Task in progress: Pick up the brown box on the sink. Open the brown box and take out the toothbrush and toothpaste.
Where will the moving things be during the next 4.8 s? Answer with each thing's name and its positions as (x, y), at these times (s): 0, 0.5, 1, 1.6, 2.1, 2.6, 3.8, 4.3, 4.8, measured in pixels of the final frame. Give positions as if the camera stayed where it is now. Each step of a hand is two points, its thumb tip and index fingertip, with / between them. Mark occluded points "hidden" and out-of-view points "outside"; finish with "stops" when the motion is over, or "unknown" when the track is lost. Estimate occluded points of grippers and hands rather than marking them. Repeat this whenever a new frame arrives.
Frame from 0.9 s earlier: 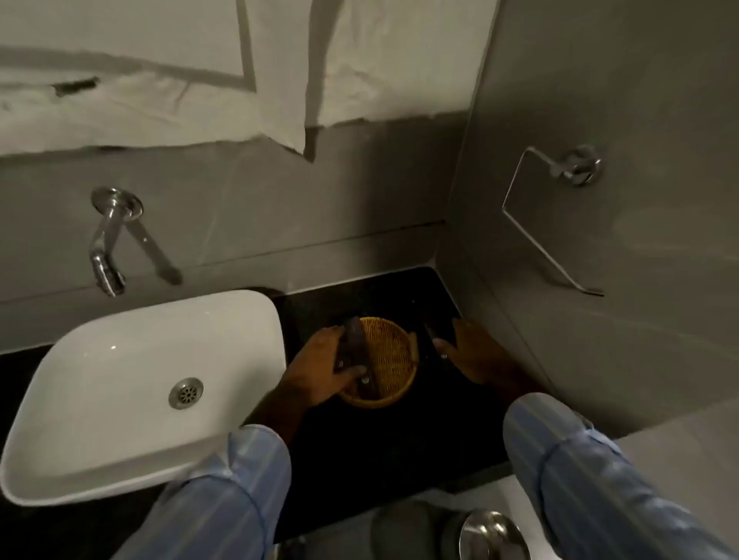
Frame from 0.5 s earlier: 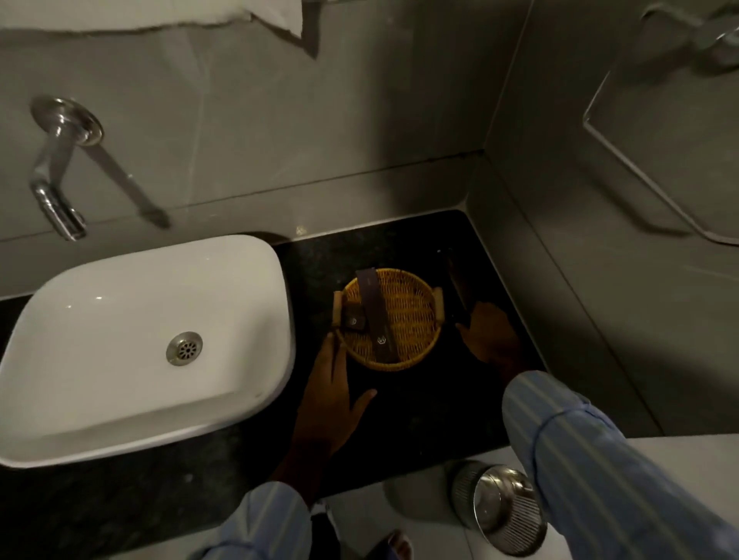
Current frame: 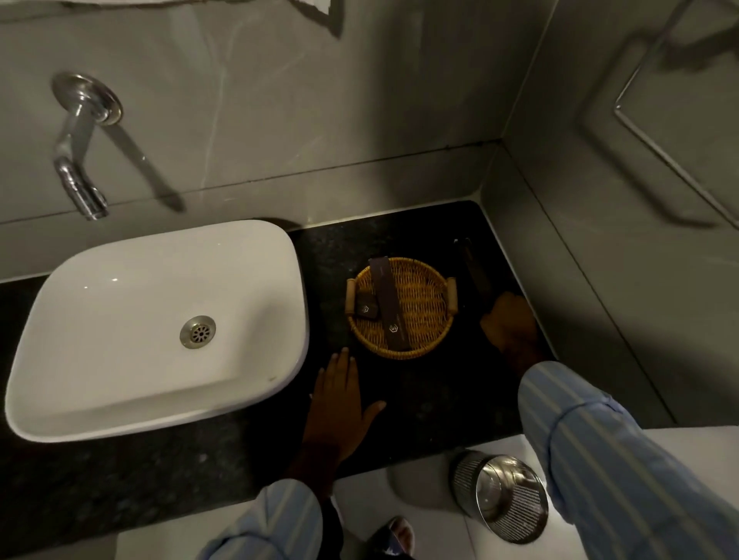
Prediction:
long brown box: (479, 278) (505, 231) (662, 82) outside hidden hidden hidden hidden (693, 210)
white toothbrush: hidden hidden hidden hidden hidden hidden outside (492, 19) (475, 184)
small toothpaste tube: hidden hidden hidden hidden hidden hidden outside (435, 43) (443, 186)
left hand: (384, 395)/(351, 353) (435, 273)/(393, 214) outside outside unknown
right hand: (493, 316)/(504, 310) (531, 280)/(547, 251) (684, 191)/(681, 158) outside unknown

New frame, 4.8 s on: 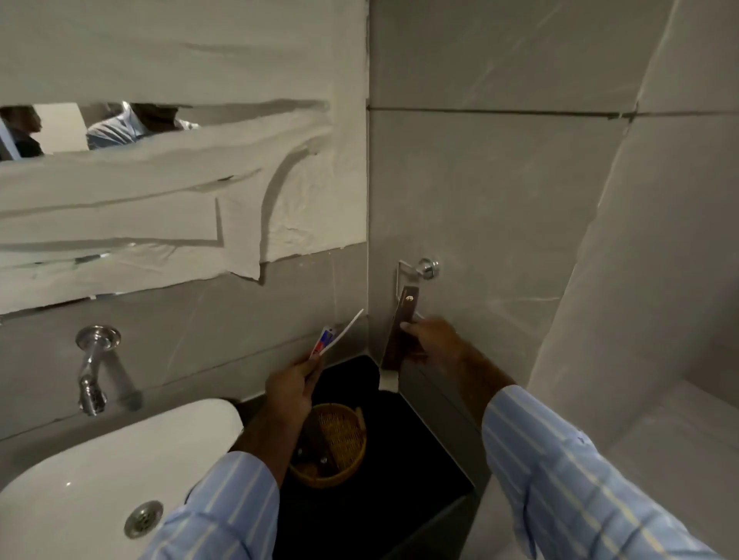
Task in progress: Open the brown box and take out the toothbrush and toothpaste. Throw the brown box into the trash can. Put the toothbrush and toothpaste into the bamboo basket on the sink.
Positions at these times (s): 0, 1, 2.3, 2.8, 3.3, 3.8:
long brown box: (400, 333) outside outside outside hidden hidden
white toothbrush: (336, 339) (426, 531) (434, 489) (375, 447) (327, 399) (329, 409)
small toothpaste tube: (322, 343) (420, 524) (438, 487) (391, 447) (353, 402) (344, 408)
left hand: (321, 365)/(324, 356) (410, 538)/(407, 524) (426, 482)/(426, 462) (361, 435)/(350, 416) (323, 380)/(317, 368) (325, 396)/(325, 382)
right hand: (403, 331)/(403, 337) outside (429, 468)/(421, 465) (389, 443)/(379, 424) (354, 393)/(352, 385) (347, 396)/(345, 394)

